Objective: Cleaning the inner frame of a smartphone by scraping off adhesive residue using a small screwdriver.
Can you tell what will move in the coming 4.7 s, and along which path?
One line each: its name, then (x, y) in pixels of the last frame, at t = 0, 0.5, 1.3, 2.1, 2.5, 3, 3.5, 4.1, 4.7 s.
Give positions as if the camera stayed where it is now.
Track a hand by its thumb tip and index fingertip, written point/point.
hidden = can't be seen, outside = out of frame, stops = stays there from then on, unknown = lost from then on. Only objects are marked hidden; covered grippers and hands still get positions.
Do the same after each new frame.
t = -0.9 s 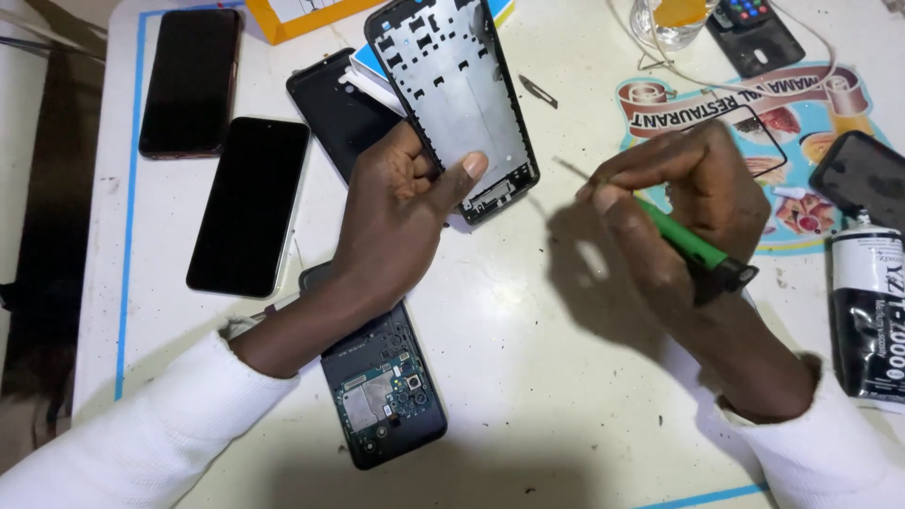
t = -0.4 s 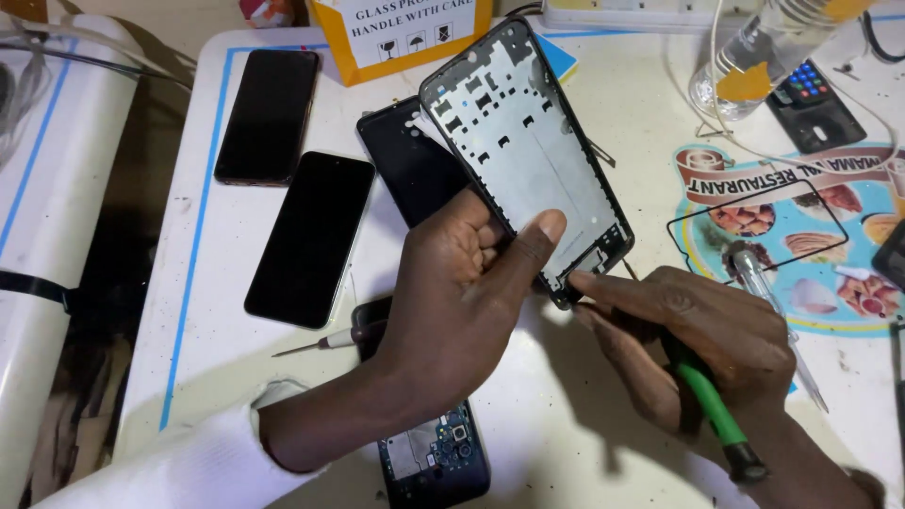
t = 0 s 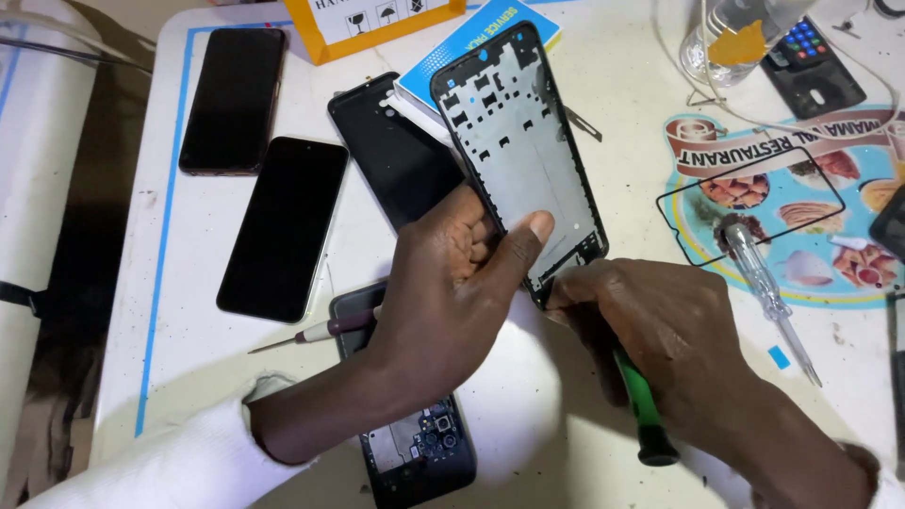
smartphone inner frame with silver plate: (519, 160) (541, 197) (591, 214) (497, 282) (502, 282) (486, 287) stops
small green-handled screwdriver: (631, 379) (642, 418) (836, 205) (740, 255) (733, 256) (653, 336) (633, 355) (631, 366) (622, 404)
left hand: (546, 220)/(489, 263) (549, 229)/(574, 209) (549, 265)/(546, 215) (531, 208)/(530, 195) (534, 203)/(544, 206) (494, 235)/(485, 217) (507, 262)/(485, 225) (504, 260)/(481, 221) (505, 260)/(486, 218)
right hand: (583, 303)/(565, 308) (579, 320)/(566, 340) outside/(831, 187) (676, 242)/(672, 235) (653, 243)/(659, 247) (552, 320)/(580, 315) (541, 340)/(574, 348) (538, 356)/(577, 364) (533, 388)/(574, 398)

